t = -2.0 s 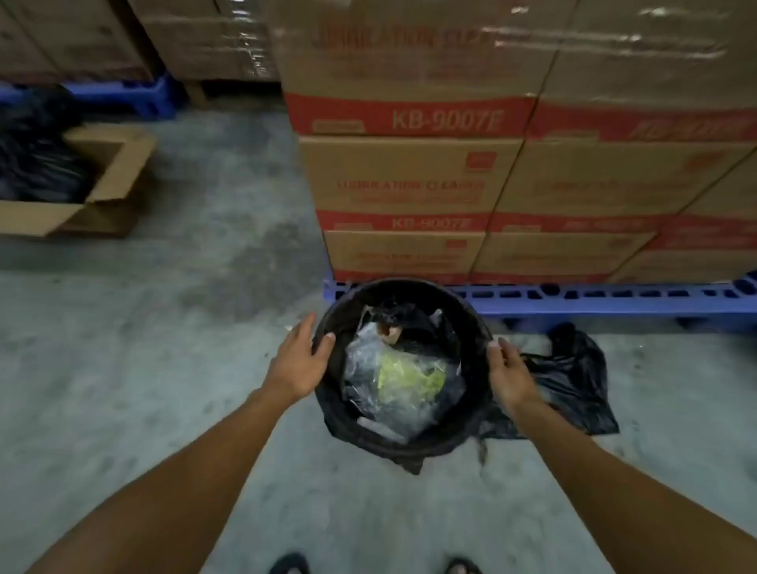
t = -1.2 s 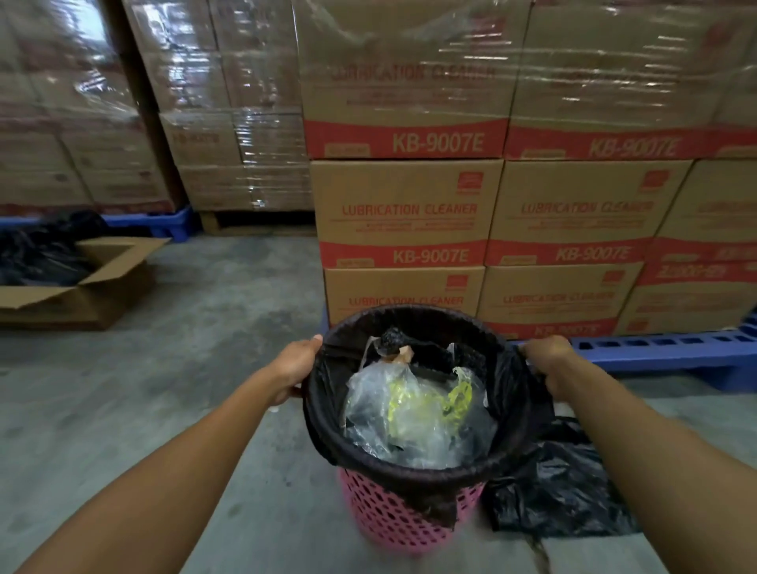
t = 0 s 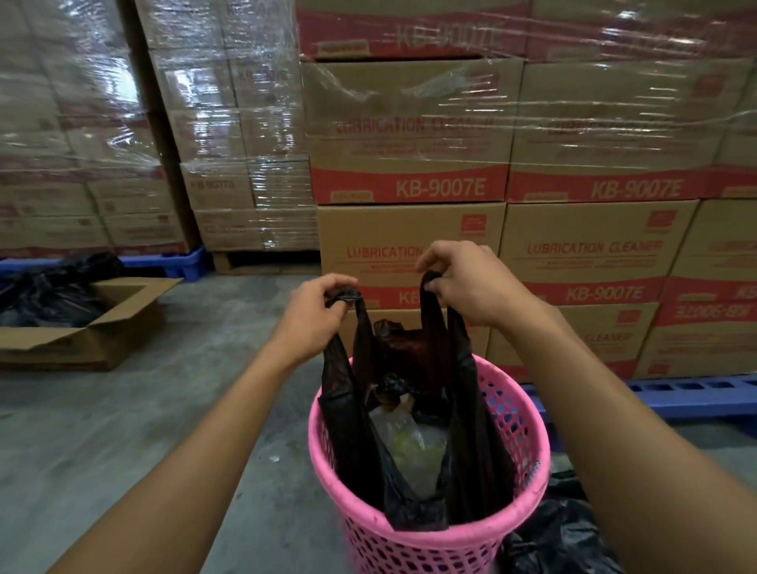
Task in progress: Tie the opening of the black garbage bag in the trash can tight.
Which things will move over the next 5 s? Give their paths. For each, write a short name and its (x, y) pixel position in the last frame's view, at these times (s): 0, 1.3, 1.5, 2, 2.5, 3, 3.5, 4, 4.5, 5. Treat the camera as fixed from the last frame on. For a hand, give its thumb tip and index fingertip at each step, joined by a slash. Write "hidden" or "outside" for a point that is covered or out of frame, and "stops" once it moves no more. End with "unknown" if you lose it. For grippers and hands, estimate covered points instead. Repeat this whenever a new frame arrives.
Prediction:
filled black garbage bag: (416, 438) (425, 438) (422, 432) (419, 438) (420, 443) (425, 451) (429, 458) (427, 467) (421, 463) (434, 469)
left hand: (342, 302)/(360, 281) (441, 310)/(447, 309) (412, 294)/(430, 319) (397, 321)/(418, 339) (395, 349)/(396, 298) (401, 377)/(378, 382) (405, 390)/(389, 408) (386, 440)/(369, 446) (386, 332)/(391, 349) (448, 411)/(429, 370)
right hand: (431, 282)/(413, 273) (389, 285)/(368, 260) (413, 284)/(408, 281) (420, 335)/(419, 339) (417, 316)/(411, 328) (429, 331)/(422, 336) (449, 322)/(442, 332) (438, 370)/(442, 378) (395, 411)/(389, 405) (404, 343)/(401, 345)

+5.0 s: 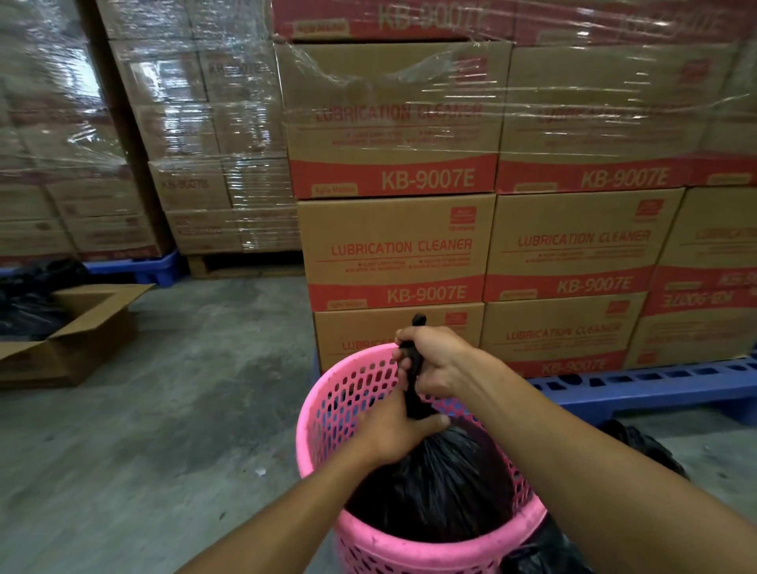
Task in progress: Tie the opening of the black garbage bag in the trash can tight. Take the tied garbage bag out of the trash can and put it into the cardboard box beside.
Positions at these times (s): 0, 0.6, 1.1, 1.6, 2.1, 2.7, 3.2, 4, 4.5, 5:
filled black garbage bag: (435, 479) (425, 472) (435, 470) (425, 463) (427, 471) (420, 469) (421, 472) (402, 483) (395, 435) (264, 53)
left hand: (447, 414)/(424, 371) (403, 386)/(414, 391) (398, 411)/(407, 380) (389, 404)/(388, 395) (393, 397)/(381, 368) (389, 418)/(385, 407) (381, 462)/(387, 452) (315, 408)/(326, 358) (320, 413)/(324, 362) (89, 169)/(92, 188)
right hand: (396, 344)/(394, 346) (437, 349)/(431, 362) (446, 412)/(435, 407) (415, 382)/(408, 384) (406, 389)/(393, 390) (395, 390)/(395, 399) (430, 401)/(426, 402) (381, 477)/(373, 419) (419, 410)/(393, 398) (335, 155)/(317, 163)

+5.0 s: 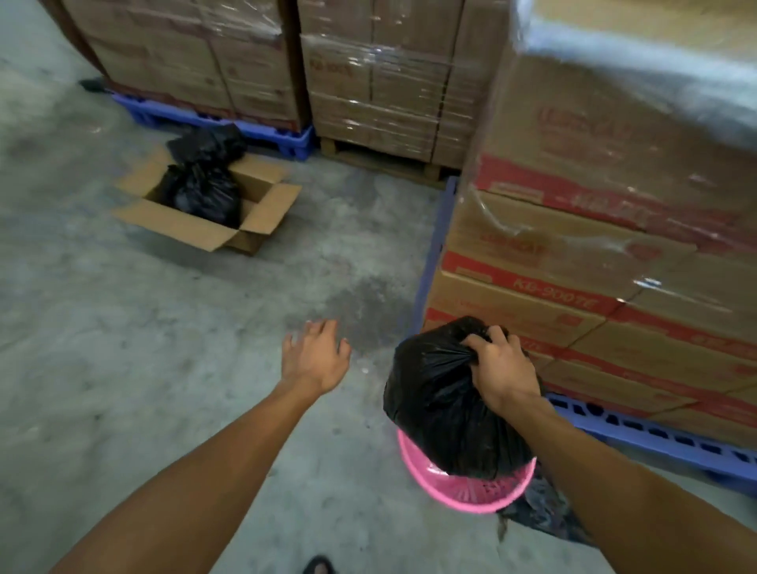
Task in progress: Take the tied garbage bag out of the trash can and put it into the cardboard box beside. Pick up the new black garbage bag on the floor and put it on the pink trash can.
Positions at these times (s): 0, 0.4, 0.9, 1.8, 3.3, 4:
filled black garbage bag: (455, 402) (289, 266) (165, 95) (163, 84) (213, 161) (213, 161)
left hand: (344, 336)/(335, 318) (111, 222)/(108, 204) (20, 72)/(13, 64) (101, 67)/(97, 69) (165, 35)/(173, 37) (279, 163)/(313, 156)
right hand: (476, 360)/(464, 339) (338, 221)/(338, 198) (198, 58)/(206, 53) (190, 86)/(192, 76) (216, 55)/(241, 62) (300, 224)/(349, 241)

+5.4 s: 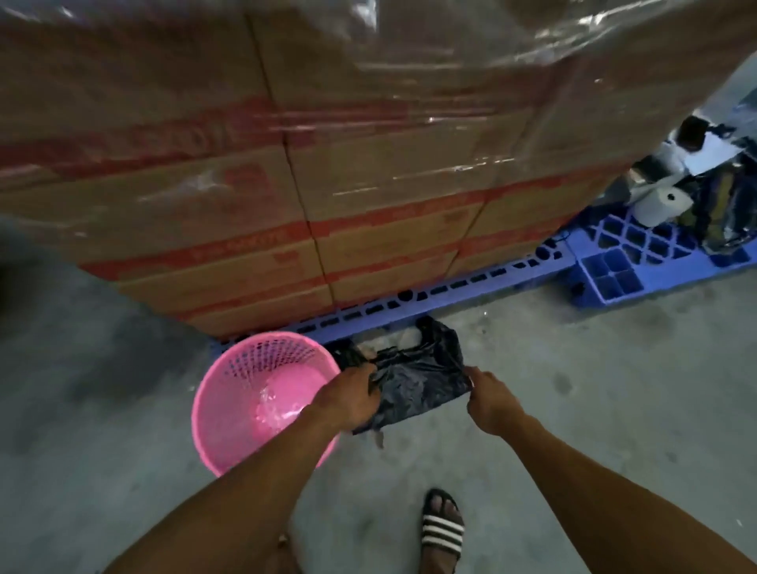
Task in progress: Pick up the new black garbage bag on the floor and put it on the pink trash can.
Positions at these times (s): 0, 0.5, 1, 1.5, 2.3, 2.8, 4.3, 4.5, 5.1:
new empty black garbage bag: (412, 376) (412, 376) (408, 400) (419, 390) (419, 388) (368, 378) (287, 436) (285, 446) (279, 430)
left hand: (378, 385)/(374, 372) (387, 378)/(387, 350) (368, 377)/(367, 370) (371, 370)/(371, 356) (376, 363)/(368, 342) (339, 335)/(333, 314) (208, 429)/(223, 420) (214, 421)/(223, 413) (211, 413)/(224, 414)
right hand: (473, 398)/(464, 368) (433, 360)/(421, 342) (431, 358)/(433, 351) (439, 343)/(459, 316) (436, 344)/(426, 327) (375, 323)/(361, 309) (285, 378)/(278, 367) (292, 394)/(286, 395) (301, 365)/(299, 352)

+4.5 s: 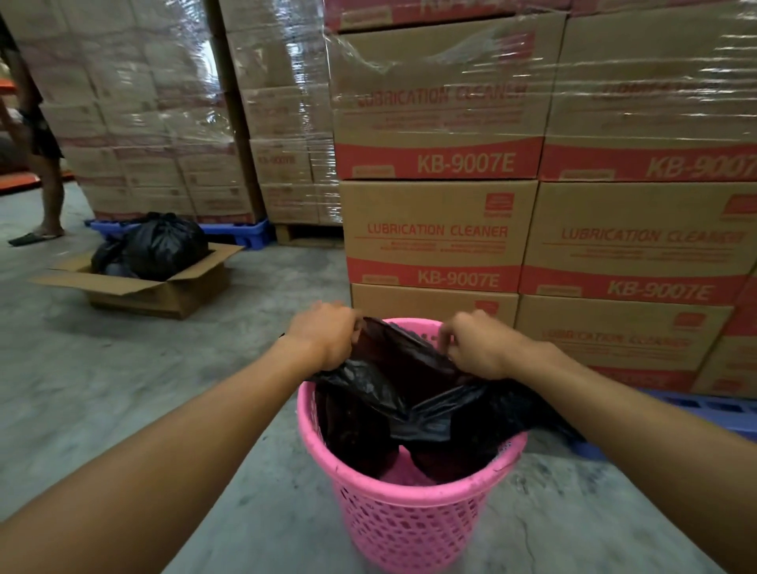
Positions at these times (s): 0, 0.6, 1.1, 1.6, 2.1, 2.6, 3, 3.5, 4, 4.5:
pink perforated trash can: (410, 456) (410, 456) (415, 441) (414, 441) (413, 449) (413, 456) stops
new empty black garbage bag: (420, 402) (413, 396) (406, 372) (410, 381) (411, 384) (420, 399) (418, 410) (416, 418) (410, 414) (414, 402)
left hand: (344, 333)/(356, 338) (341, 339)/(352, 348) (358, 328)/(356, 310) (338, 349)/(342, 373) (359, 347)/(355, 294) (346, 478)/(332, 432) (346, 482)/(325, 472) (331, 483)/(318, 472) (288, 407)/(288, 415) (292, 439)/(311, 432)
right hand: (453, 343)/(440, 352) (468, 339)/(467, 329) (442, 345)/(447, 315) (454, 346)/(453, 338) (451, 352)/(449, 308) (490, 462)/(481, 427) (491, 477)/(503, 467) (511, 497)/(491, 481) (512, 388)/(504, 397) (369, 497)/(412, 504)

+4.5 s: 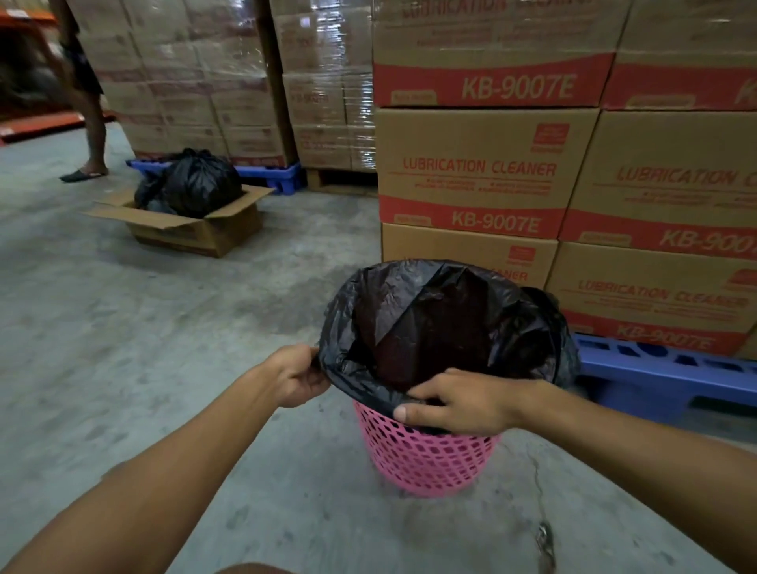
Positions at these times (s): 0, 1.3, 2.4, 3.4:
pink perforated trash can: (435, 385) (435, 385) (435, 385) (479, 394)
new empty black garbage bag: (440, 334) (425, 346) (438, 341) (485, 357)
left hand: (321, 362)/(338, 357) (295, 307)/(283, 291) (437, 365)/(420, 378) (396, 314)/(406, 279)
right hand: (392, 409)/(431, 422) (445, 330)/(442, 308) (475, 364)/(478, 359) (590, 329)/(575, 291)

